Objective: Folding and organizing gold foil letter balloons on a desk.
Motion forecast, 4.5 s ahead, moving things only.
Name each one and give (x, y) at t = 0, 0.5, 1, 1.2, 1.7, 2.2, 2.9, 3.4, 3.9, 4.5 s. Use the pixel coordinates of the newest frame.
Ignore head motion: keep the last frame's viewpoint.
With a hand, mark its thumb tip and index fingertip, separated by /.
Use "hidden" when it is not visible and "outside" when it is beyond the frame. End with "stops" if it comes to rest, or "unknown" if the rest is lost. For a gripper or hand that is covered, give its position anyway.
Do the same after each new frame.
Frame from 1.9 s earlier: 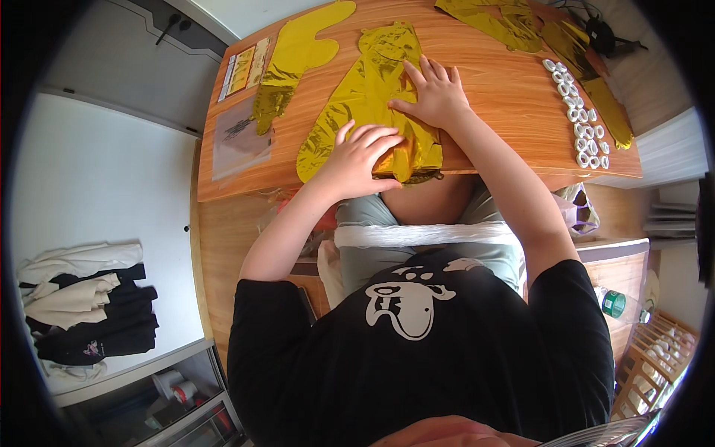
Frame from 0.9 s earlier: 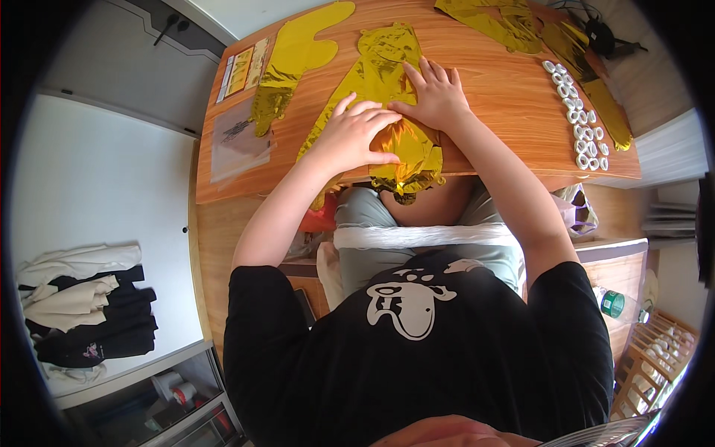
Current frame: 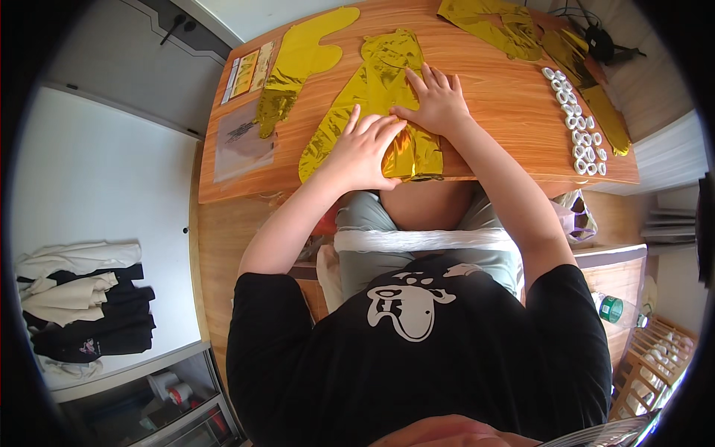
gold foil letter balloon: (382, 106) (382, 105) (379, 111) (380, 110) (380, 112) (386, 113) (403, 116) (405, 115) (406, 111) (417, 111)
left hand: (395, 179)/(403, 122) (394, 181)/(408, 125) (382, 163)/(365, 124) (316, 148)/(303, 148) (319, 178)/(320, 194) (342, 161)/(343, 157) (379, 120)/(372, 85) (390, 123)/(381, 78) (393, 125)/(385, 79) (408, 122)/(389, 77)

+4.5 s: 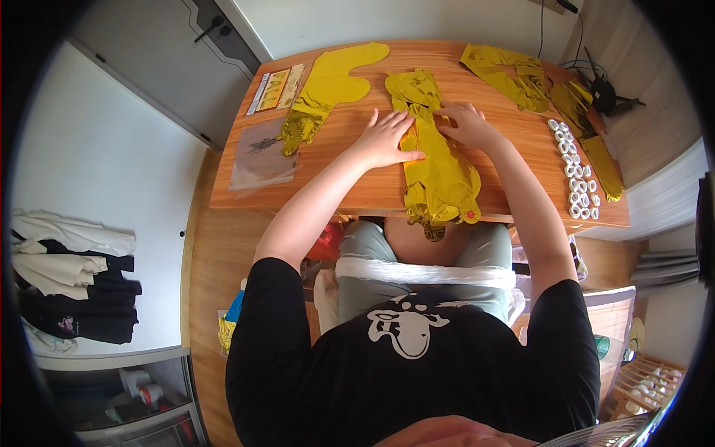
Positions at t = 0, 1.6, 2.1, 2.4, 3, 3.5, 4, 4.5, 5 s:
left hand: (423, 160)/(409, 116) (408, 161)/(410, 113) (404, 159)/(394, 103) (402, 157)/(396, 104) (401, 142)/(395, 96) (416, 135)/(413, 97) (434, 154)/(428, 119) unknown
right hand: (443, 131)/(437, 115) (426, 192)/(410, 183) (422, 194)/(409, 182) (422, 194)/(410, 183) (422, 195)/(409, 184) (422, 194)/(408, 182) (428, 190)/(418, 183) (450, 152)/(451, 134) (460, 158)/(463, 136)

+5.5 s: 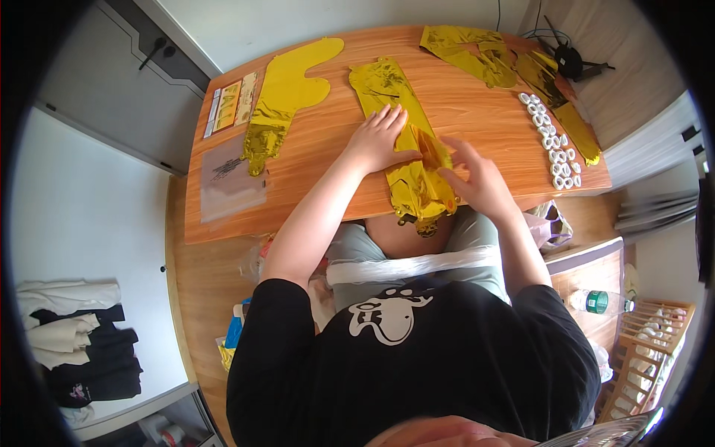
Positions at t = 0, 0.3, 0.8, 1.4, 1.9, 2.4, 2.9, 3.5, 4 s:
left hand: (417, 158)/(401, 110) (383, 139)/(395, 110) (406, 150)/(401, 111) (405, 147)/(401, 111) unknown
right hand: (446, 172)/(446, 140) (428, 188)/(414, 165) (435, 165)/(408, 131) (430, 156)/(405, 134) (459, 172)/(445, 171) (428, 179)/(412, 169) (426, 179)/(420, 173) (432, 173)/(429, 161) (431, 181)/(420, 144)

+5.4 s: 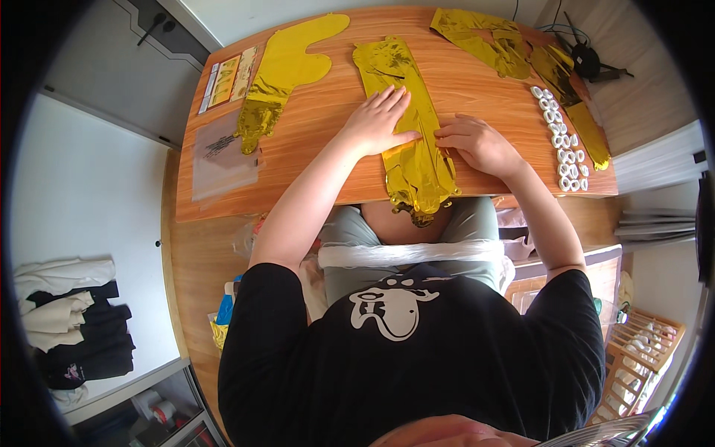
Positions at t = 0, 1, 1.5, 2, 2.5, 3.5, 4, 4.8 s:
gold foil letter balloon: (413, 127) (422, 160) (420, 169) (422, 162) (422, 165) (423, 169) (424, 168) (427, 156)
left hand: (416, 136)/(405, 92) (422, 173)/(424, 124) (425, 159)/(413, 113) (397, 212)/(421, 182) (407, 207)/(425, 186) (405, 208)/(424, 189) (405, 209)/(422, 188) (404, 186)/(419, 176)
right hand: (457, 147)/(443, 143) (452, 204)/(436, 186) (447, 205)/(434, 193) (452, 204)/(438, 193) (458, 202)/(452, 191) (463, 210)/(454, 202) (450, 216)/(441, 207) (457, 186)/(445, 170)

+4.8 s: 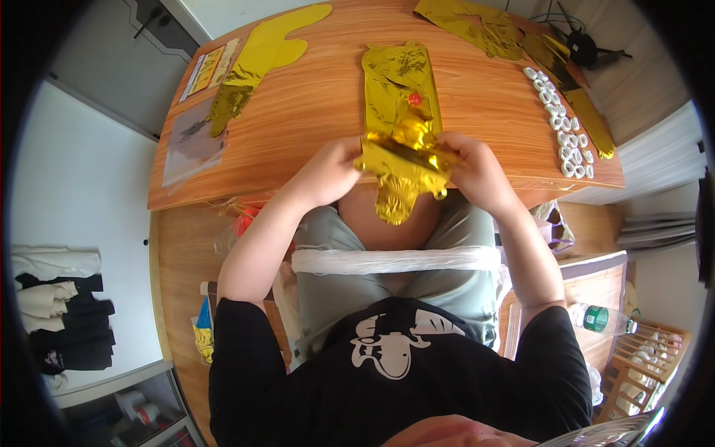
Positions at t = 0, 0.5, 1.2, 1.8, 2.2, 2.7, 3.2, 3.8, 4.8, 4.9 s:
gold foil letter balloon: (402, 132) (403, 116) (405, 145) (402, 114) (396, 115) (396, 116) (397, 116) (398, 107) stops
left hand: (374, 165)/(393, 154) (374, 154)/(368, 115) (363, 186)/(374, 172) (376, 153)/(355, 102) (380, 195)/(382, 168) (378, 185)/(381, 172) (377, 180)/(380, 172) (374, 183)/(382, 159) (369, 189)/(375, 160) (374, 194)/(383, 162)
right hand: (440, 168)/(425, 150) (438, 147)/(429, 143) (441, 193)/(431, 171) (425, 143)/(421, 138) (417, 143)/(417, 139) (438, 142)/(439, 131) (445, 164)/(455, 143) (447, 156)/(459, 135) (453, 175)/(453, 164) (453, 175)/(454, 164)

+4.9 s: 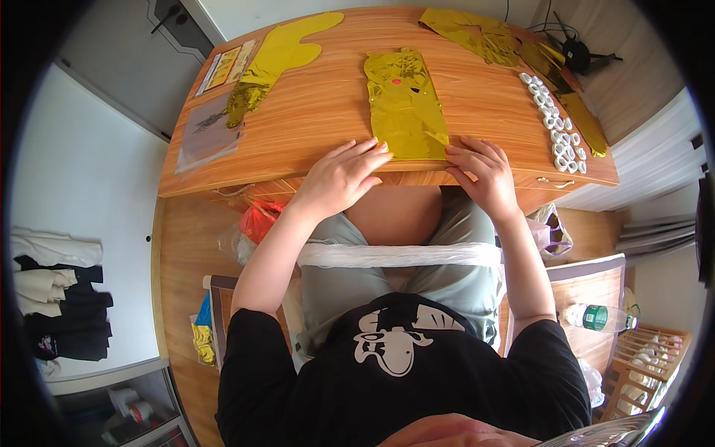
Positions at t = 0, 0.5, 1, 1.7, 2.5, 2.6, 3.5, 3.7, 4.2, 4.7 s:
gold foil letter balloon: (404, 106) (406, 106) (407, 107) (417, 113) (421, 118) (421, 118) (421, 118) (421, 122) (417, 145) (416, 148)
left hand: (380, 184)/(389, 154) (397, 198)/(404, 159) (394, 197)/(396, 159) (386, 171)/(378, 167) (390, 183)/(371, 132) (392, 184)/(374, 124) (395, 180)/(400, 115) (390, 182)/(406, 122) (372, 181)/(400, 154) (372, 180)/(401, 158)
right hand: (453, 168)/(453, 158) (430, 190)/(418, 157) (448, 188)/(443, 160) (457, 176)/(458, 173) (452, 193)/(466, 164) (450, 188)/(468, 145) (463, 152)/(456, 114) (456, 162)/(452, 117) (460, 184)/(446, 155) (455, 178)/(442, 152)

